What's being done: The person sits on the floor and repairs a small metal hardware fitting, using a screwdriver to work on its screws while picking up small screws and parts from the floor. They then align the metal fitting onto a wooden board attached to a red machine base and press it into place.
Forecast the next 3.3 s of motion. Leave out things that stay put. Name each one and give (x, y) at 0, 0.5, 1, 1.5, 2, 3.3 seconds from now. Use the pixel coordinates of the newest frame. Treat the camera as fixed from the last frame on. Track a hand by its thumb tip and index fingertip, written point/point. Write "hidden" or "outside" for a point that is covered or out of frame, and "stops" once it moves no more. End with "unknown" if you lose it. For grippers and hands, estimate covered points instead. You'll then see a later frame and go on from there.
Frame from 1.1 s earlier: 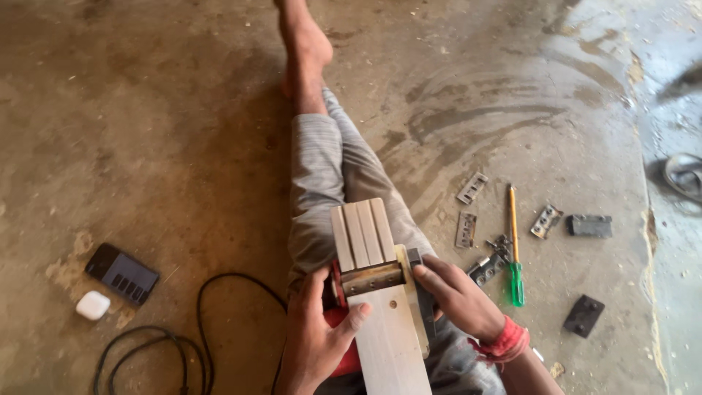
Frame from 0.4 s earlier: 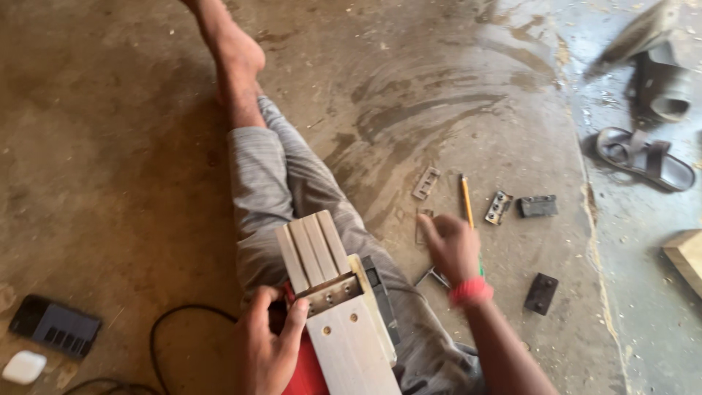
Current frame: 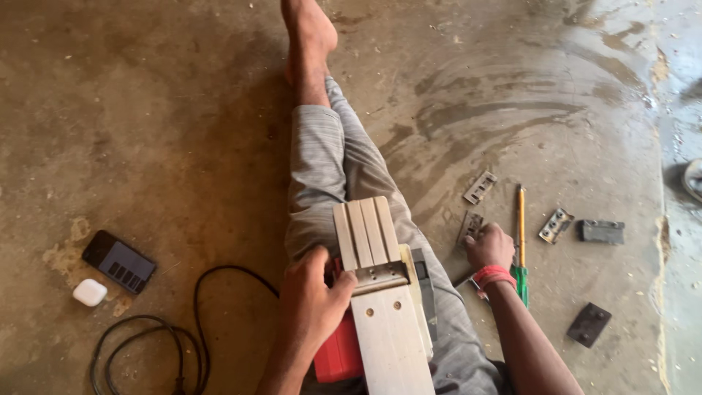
slotted metal planer blade: (471, 227) (492, 219) (452, 248) (388, 297) (377, 279) (378, 279)
left hand: (348, 271)/(326, 276) (352, 271)/(328, 275) (356, 274)/(332, 275) (360, 316)/(355, 309) (353, 285)/(346, 284) (359, 284)/(335, 242)
right hand: (466, 238)/(479, 238) (500, 231)/(496, 226) (469, 271)/(467, 252) (418, 304)/(416, 295) (407, 284)/(405, 271) (414, 269)/(406, 245)

